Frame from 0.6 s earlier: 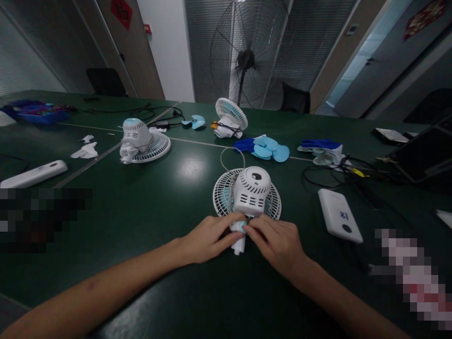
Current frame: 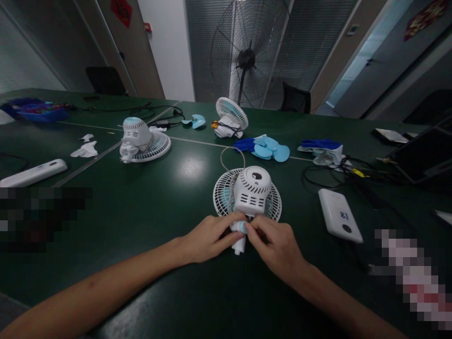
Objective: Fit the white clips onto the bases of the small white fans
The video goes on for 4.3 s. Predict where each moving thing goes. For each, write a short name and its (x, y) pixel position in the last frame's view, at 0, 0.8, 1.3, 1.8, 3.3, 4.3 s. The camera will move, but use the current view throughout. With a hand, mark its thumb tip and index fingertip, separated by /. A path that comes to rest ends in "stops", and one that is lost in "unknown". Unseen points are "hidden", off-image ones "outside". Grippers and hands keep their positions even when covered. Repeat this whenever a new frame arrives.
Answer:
right hand: (248, 226)/(253, 236) (251, 234)/(245, 224) (251, 233)/(247, 228) (249, 228)/(250, 231) (247, 229)/(250, 231) (249, 234)/(247, 228)

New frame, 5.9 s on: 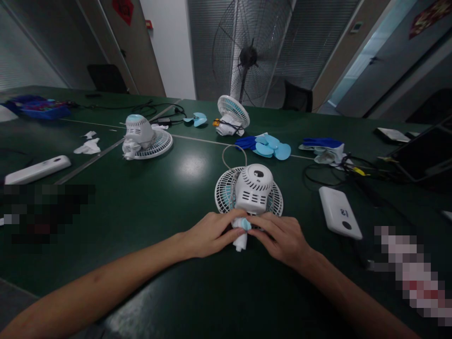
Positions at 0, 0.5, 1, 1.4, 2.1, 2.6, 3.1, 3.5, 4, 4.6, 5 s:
right hand: (252, 231)/(248, 221) (252, 231)/(248, 221) (250, 225)/(253, 233) (248, 225)/(252, 229) (250, 227)/(251, 227) (247, 225)/(251, 228) (250, 226)/(251, 228) (252, 233)/(245, 224) (251, 229)/(248, 225) (251, 231)/(246, 224) (249, 225)/(251, 228)

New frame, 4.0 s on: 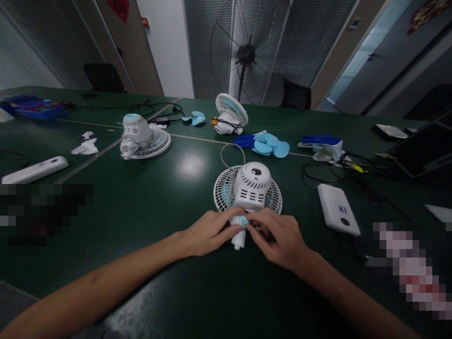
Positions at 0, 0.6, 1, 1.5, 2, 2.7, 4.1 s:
right hand: (250, 227)/(247, 223) (250, 229)/(245, 222) (248, 223)/(250, 226) (248, 222)/(251, 228) (248, 226)/(247, 223) (247, 221)/(252, 229) (252, 219)/(259, 234)

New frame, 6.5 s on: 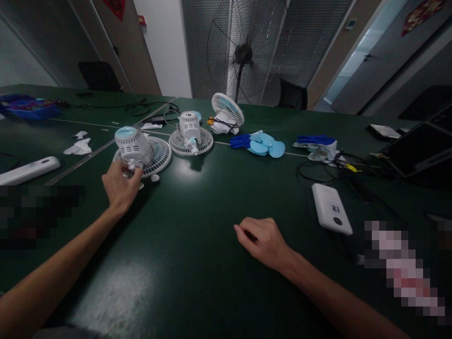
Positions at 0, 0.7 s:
small white fan with blue motor cap: (141, 153) (237, 190)
left hand: (139, 169)/(131, 170) (227, 217)/(226, 215)
right hand: (237, 230)/(242, 239) (233, 236)/(229, 227)

